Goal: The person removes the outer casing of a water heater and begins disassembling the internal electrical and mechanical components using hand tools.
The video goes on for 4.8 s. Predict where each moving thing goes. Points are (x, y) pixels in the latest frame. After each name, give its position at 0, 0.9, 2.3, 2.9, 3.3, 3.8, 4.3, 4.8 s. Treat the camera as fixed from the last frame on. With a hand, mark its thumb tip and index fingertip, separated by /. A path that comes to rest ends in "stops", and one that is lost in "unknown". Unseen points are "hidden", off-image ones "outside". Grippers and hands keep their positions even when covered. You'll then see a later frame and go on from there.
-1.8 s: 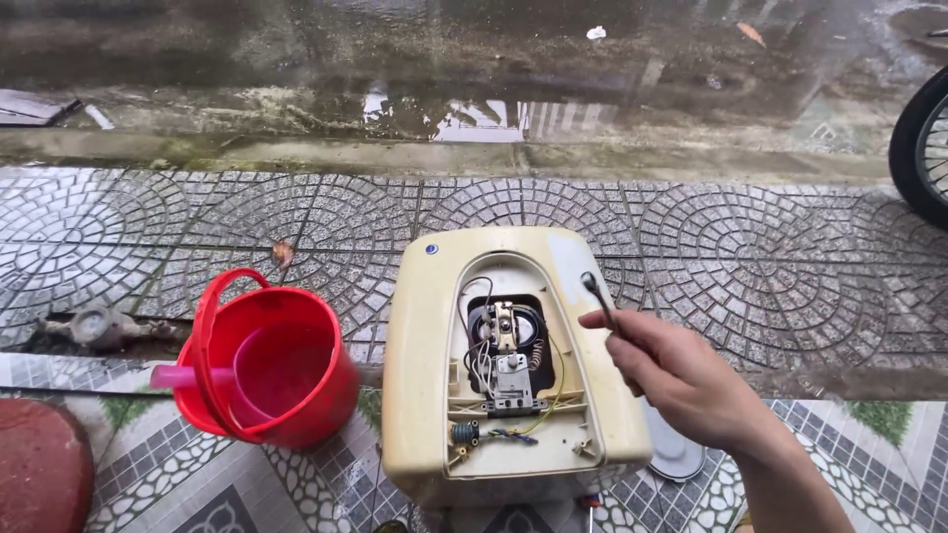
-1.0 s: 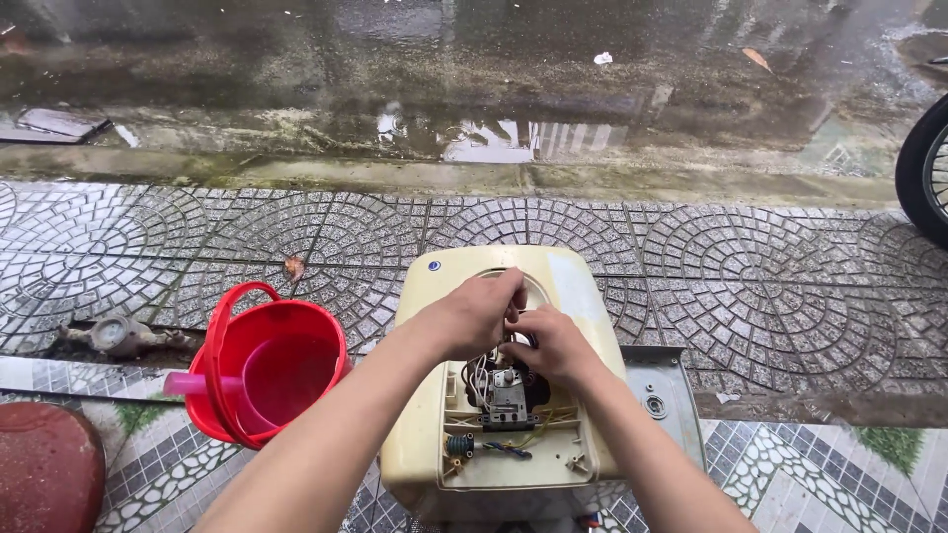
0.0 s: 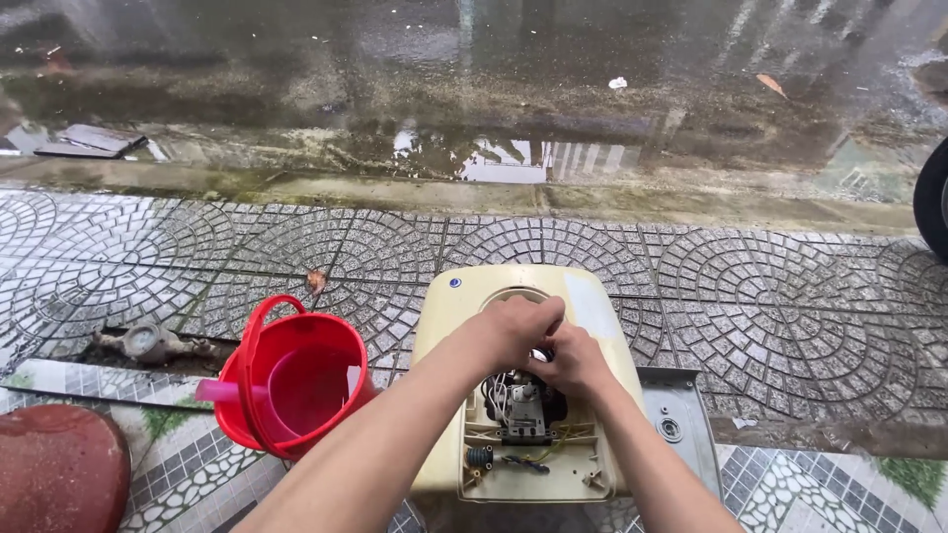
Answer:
metal L-shaped socket wrench: hidden (511, 315) hidden (516, 324) (517, 332) (527, 331) stops
left hand: (534, 362)/(546, 332) (514, 305)/(514, 301) (522, 348)/(539, 321) (516, 315)/(521, 293) (514, 329)/(522, 312) (521, 332)/(532, 321) (521, 328)/(532, 302) (519, 320)/(529, 292)

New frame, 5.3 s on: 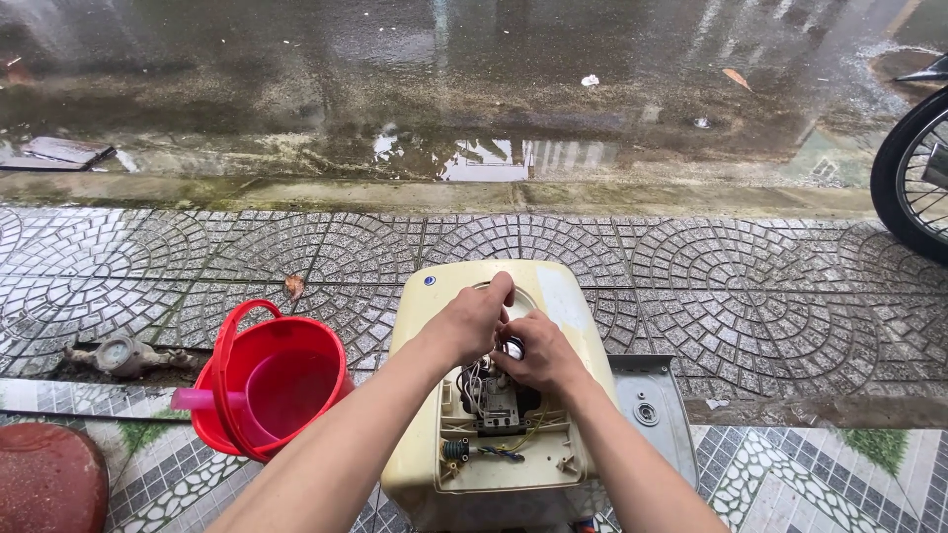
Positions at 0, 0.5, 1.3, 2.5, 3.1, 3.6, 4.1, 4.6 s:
left hand: (491, 330)/(506, 307) (493, 334)/(497, 318) (482, 314)/(484, 303) (487, 321)/(501, 286) (481, 330)/(510, 294) (490, 320)/(499, 290) (488, 311)/(494, 279) (489, 329)/(508, 293)

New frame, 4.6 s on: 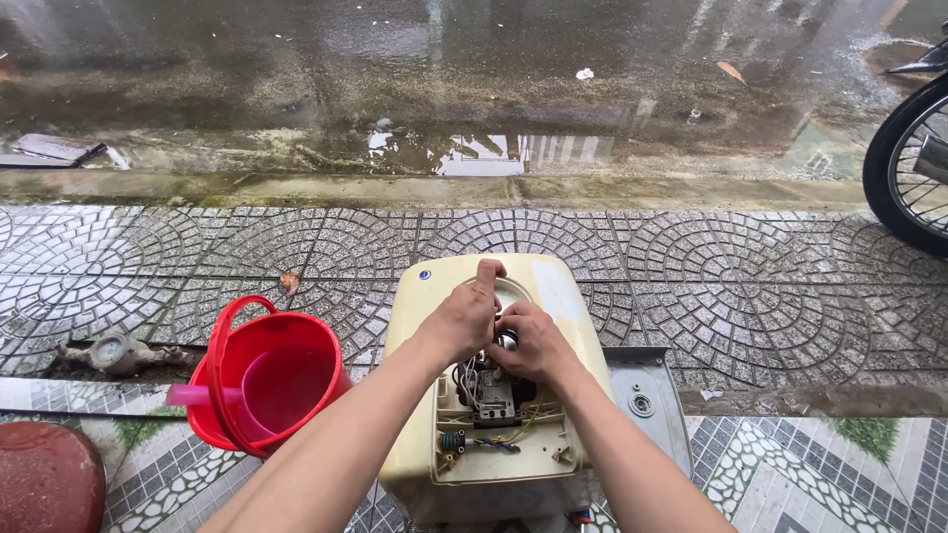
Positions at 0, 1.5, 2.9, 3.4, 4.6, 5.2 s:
left hand: (486, 322)/(504, 286) (477, 297)/(479, 265) (481, 289)/(475, 260) (487, 307)/(497, 273) (482, 309)/(489, 260) (478, 316)/(492, 267)

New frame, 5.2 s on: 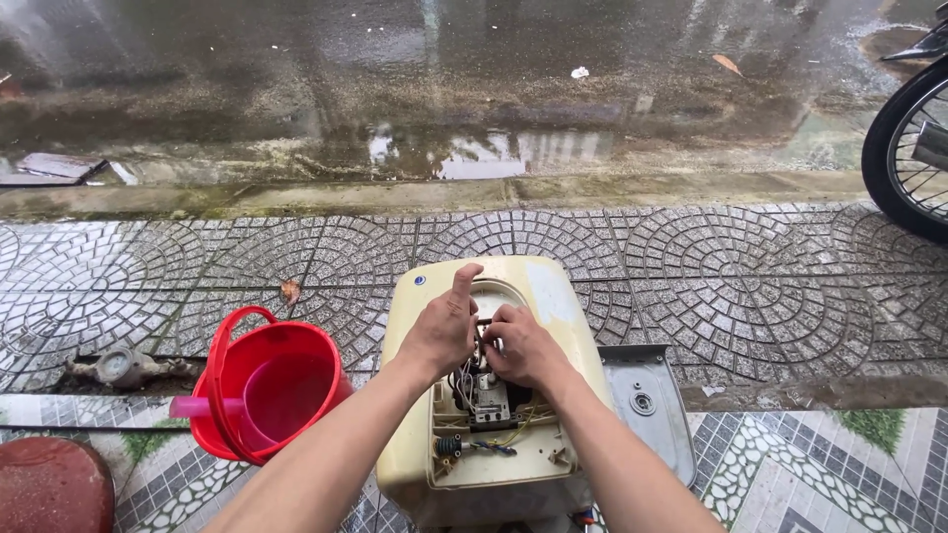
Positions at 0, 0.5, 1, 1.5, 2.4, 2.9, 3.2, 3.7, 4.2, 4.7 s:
left hand: (470, 320)/(482, 271) (476, 330)/(501, 280) (470, 319)/(477, 280) (468, 314)/(466, 271) (472, 313)/(488, 270) (471, 326)/(506, 279) (465, 324)/(493, 286) (473, 319)/(479, 286) (478, 301)/(484, 262) (479, 314)/(493, 277)

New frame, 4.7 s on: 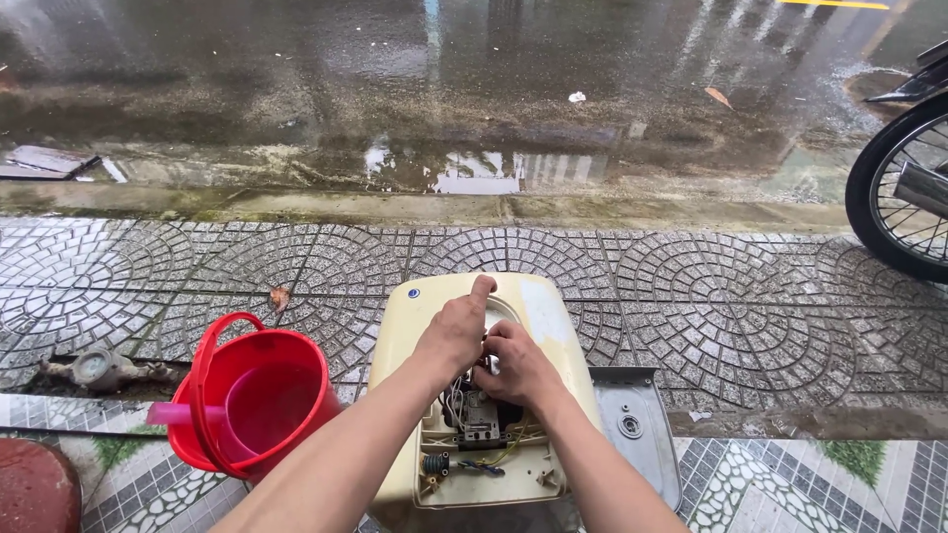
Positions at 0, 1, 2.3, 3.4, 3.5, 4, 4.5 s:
metal L-shaped socket wrench: hidden hidden (460, 324) (478, 335) (477, 335) (467, 332) (467, 337)
left hand: (474, 330)/(490, 293) (480, 324)/(498, 302) (463, 333)/(464, 324) (466, 358)/(480, 338) (465, 355)/(477, 335) stops
right hand: (474, 370)/(487, 363) (472, 363)/(479, 354) (479, 365)/(483, 348) (567, 314)/(561, 301) (561, 315)/(554, 303) (511, 345)/(504, 323) (476, 366)/(480, 361)

